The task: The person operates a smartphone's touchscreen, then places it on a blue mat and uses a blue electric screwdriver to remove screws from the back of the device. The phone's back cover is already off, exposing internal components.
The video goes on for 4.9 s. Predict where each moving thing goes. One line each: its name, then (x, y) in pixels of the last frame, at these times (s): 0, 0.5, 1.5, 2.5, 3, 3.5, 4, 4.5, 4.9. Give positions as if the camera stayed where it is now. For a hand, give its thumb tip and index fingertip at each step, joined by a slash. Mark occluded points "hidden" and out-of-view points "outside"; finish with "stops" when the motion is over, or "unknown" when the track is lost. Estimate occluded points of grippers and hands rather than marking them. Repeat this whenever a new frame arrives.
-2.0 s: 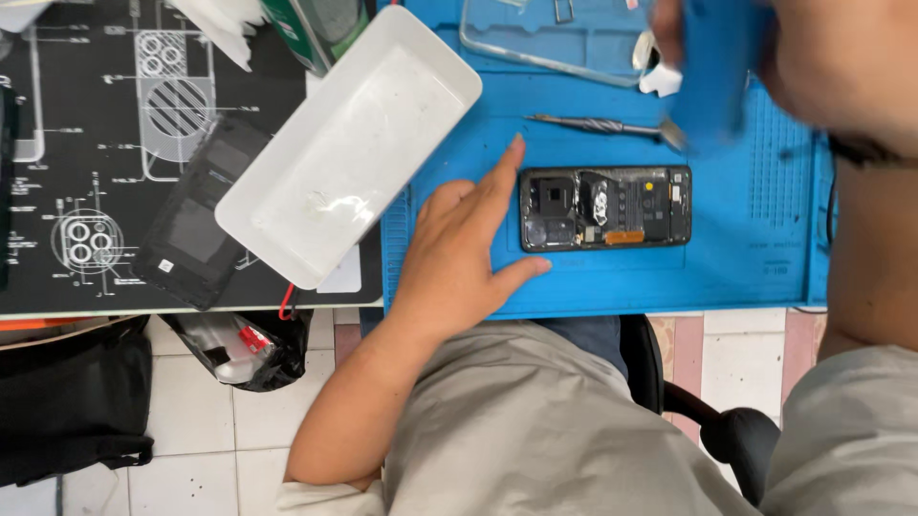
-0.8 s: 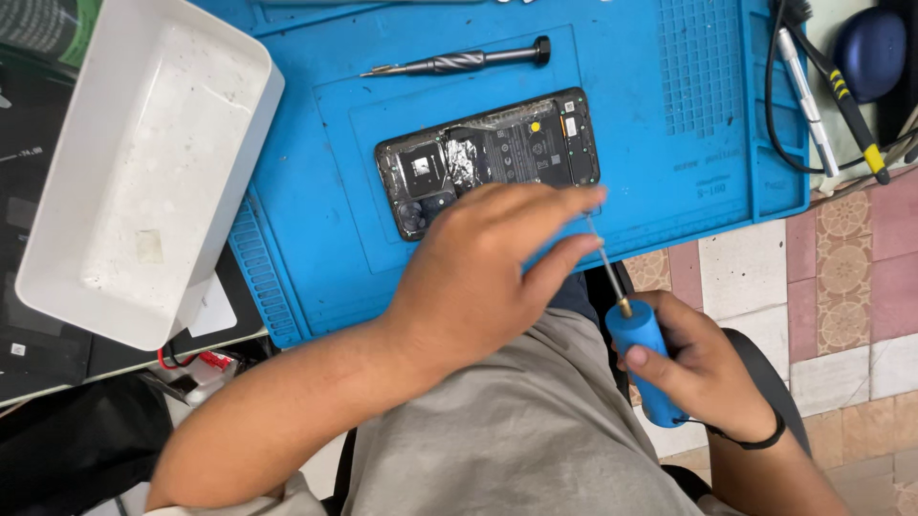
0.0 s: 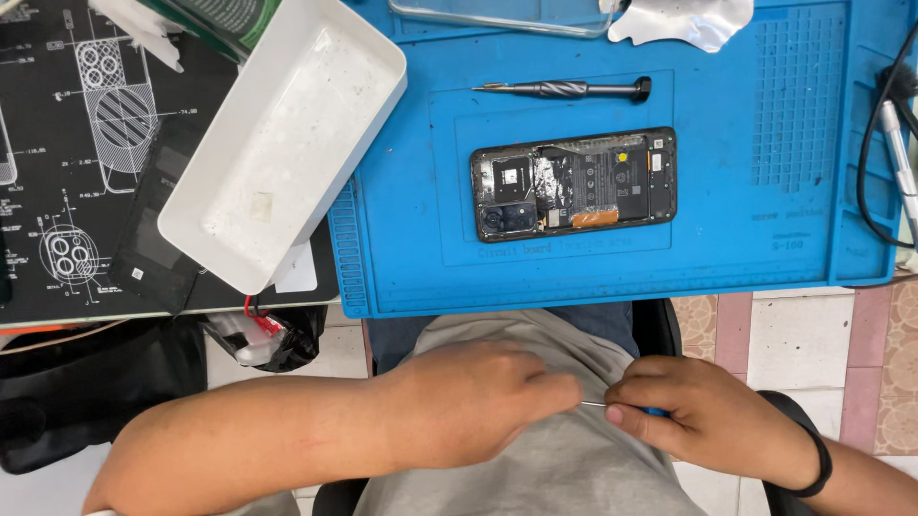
blue electric screwdriver tool: (653, 411) (710, 376) (716, 374) (703, 368) (700, 361) (671, 369) (664, 362) stops
left hand: (530, 414)/(556, 401) (418, 316)/(419, 311) (565, 274)/(586, 216) (633, 333)/(695, 256) (621, 337)/(683, 253) (600, 357)/(671, 262) (609, 363)/(673, 258) (603, 359)/(679, 259) (597, 354)/(674, 259)
right hand: (616, 418)/(608, 409) (679, 375)/(669, 375) (723, 365)/(686, 300) (681, 383)/(689, 332) (716, 361)/(694, 318) (671, 365)/(659, 332) (665, 355)/(647, 339) stops

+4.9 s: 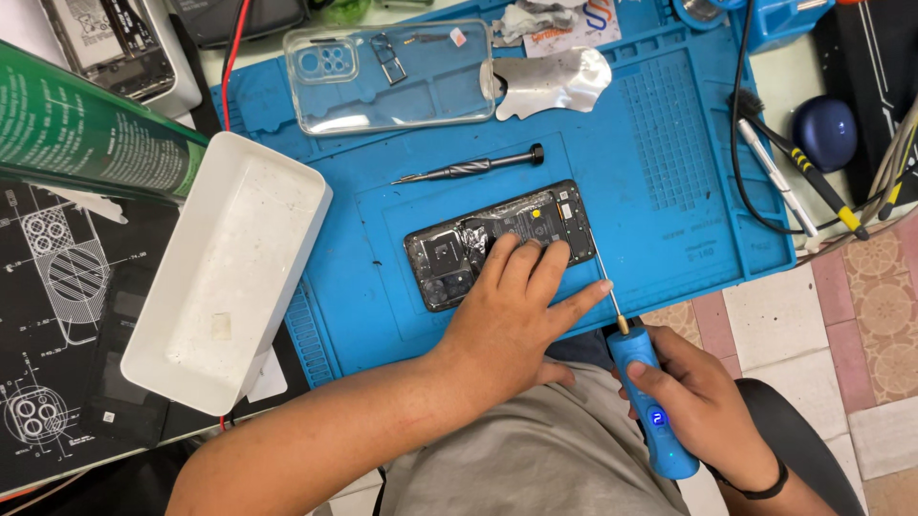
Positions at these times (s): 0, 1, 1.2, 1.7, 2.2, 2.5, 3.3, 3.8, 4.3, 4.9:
blue electric screwdriver tool: (640, 373) (635, 366) (635, 364) (635, 362) (621, 354) (654, 348) (633, 338) (625, 334) stops
left hand: (565, 385)/(607, 284) (566, 381)/(605, 281) (566, 381)/(605, 282) (567, 380)/(605, 278) (572, 372)/(612, 272) (575, 367)/(611, 270) (585, 389)/(603, 268) (583, 387)/(602, 267) (582, 378)/(604, 264) (582, 376)/(605, 265)
right hand: (635, 368)/(621, 352) (629, 364)/(620, 347) (630, 362)/(619, 346) (626, 357)/(620, 340) (606, 358)/(624, 338) (636, 354)/(658, 321) (616, 344)/(639, 309) (606, 343)/(630, 301) (603, 342)/(629, 297) (605, 333)/(631, 298)

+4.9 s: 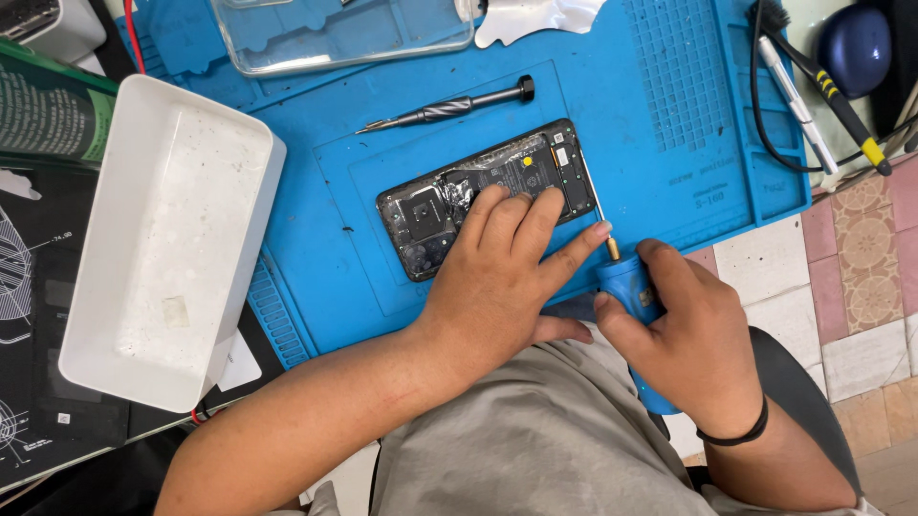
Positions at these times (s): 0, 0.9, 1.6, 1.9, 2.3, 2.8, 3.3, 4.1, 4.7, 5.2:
blue electric screwdriver tool: (628, 292) (618, 281) (570, 274) (569, 276) (639, 245) (638, 258) (637, 254) (679, 257) (729, 254) (666, 312)
opened black smartphone: (486, 198) (483, 197) (434, 210) (425, 211) (499, 166) (483, 198) (482, 200) (489, 197) (483, 214) (483, 214)
left hand: (581, 347)/(610, 225) (581, 337)/(613, 222) (539, 330)/(578, 230) (536, 332)/(538, 238) (575, 312)/(614, 208) (580, 331)/(610, 220) (580, 332)/(607, 223) (577, 340)/(586, 240) (547, 298)/(524, 220) (534, 350)/(526, 338)
right hand: (606, 298)/(636, 259) (593, 291)/(623, 251) (556, 289)/(584, 254) (553, 300)/(574, 260) (616, 257)/(643, 214) (620, 277)/(641, 221) (621, 274)/(640, 217) (664, 282)/(668, 216) (721, 289)/(696, 225) (642, 339)/(626, 291)

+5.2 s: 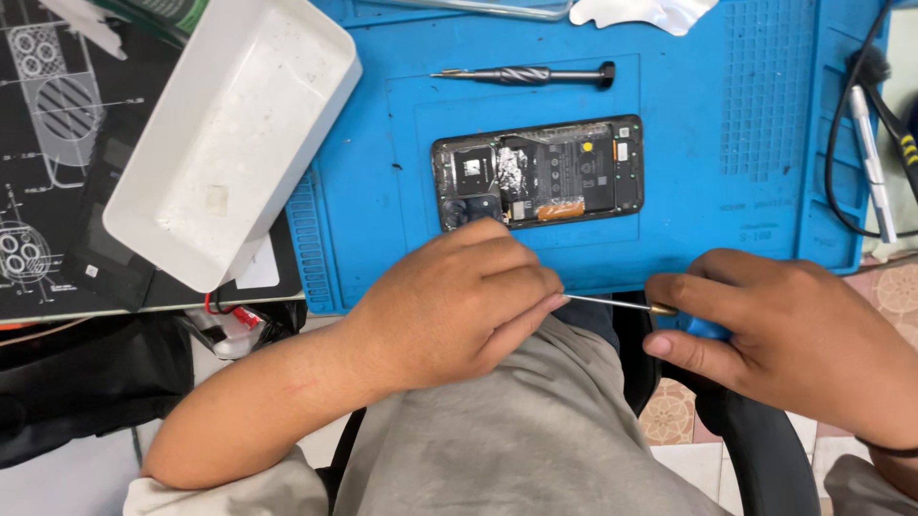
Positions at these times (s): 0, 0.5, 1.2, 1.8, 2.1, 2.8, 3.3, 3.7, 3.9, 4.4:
blue electric screwdriver tool: (688, 321) (661, 309) (692, 297) (706, 239) (756, 221) (673, 188) (739, 270) (730, 300) (728, 298) (720, 294)
opened black smartphone: (538, 175) (538, 175) (538, 175) (538, 175) (538, 175) (524, 187) (521, 200) (512, 202) stops
white plastic tray: (232, 136) (232, 136) (232, 136) (229, 137) (220, 143) (222, 155) stops
left hand: (554, 314)/(548, 301) (500, 352)/(497, 336) (442, 313)/(439, 309) (368, 174)/(363, 154) (370, 183)/(350, 175) (433, 205)/(414, 176) (620, 322)/(621, 256) (644, 333)/(656, 239) (645, 328)/(656, 236) (640, 311)/(656, 228)
right hand: (657, 342)/(651, 294) (627, 351)/(633, 323) (654, 323)/(663, 293) (671, 231)/(683, 218) (710, 214)/(720, 199) (627, 193)/(629, 175) (727, 296)/(725, 210) (728, 330)/(717, 260) (723, 327)/(712, 261) (712, 325)/(706, 252)

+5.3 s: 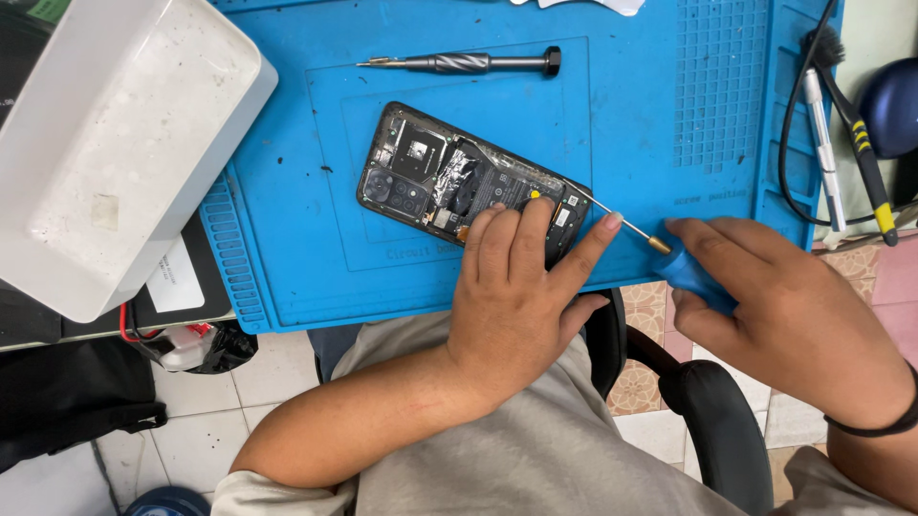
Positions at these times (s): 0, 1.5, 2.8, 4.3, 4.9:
blue electric screwdriver tool: (688, 272) (654, 252) (639, 243) (649, 250) (627, 237)
opened black smartphone: (475, 189) (482, 187) (485, 185) (493, 184) (493, 186)
left hand: (600, 302)/(619, 221) (597, 318)/(610, 226) (593, 317)/(606, 228) stops
right hand: (677, 300)/(676, 226) (648, 281)/(640, 204) (638, 268)/(628, 193) (641, 278)/(627, 204) (617, 267)/(609, 186)

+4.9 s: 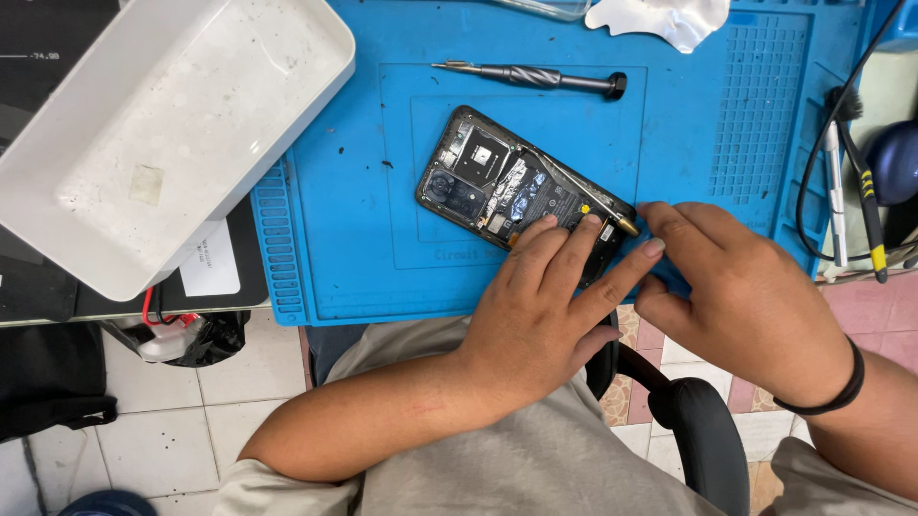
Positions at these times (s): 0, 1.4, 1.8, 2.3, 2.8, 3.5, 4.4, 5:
blue electric screwdriver tool: (661, 258) (633, 225) (641, 241) (639, 242) (643, 240) (639, 235) (620, 229) (621, 240)
left hand: (618, 334)/(660, 248) (599, 300)/(593, 286) (589, 311)/(565, 257) (578, 297)/(555, 167) (572, 288)/(552, 169) (578, 318)/(552, 170) (580, 309)/(552, 167) (576, 308)/(555, 170)
right hand: (648, 286)/(649, 209) (630, 259)/(621, 182) (634, 271)/(625, 199) (629, 271)/(627, 191) (632, 267)/(628, 198) (631, 264)/(624, 192) (611, 259)/(606, 184) (615, 268)/(611, 191)

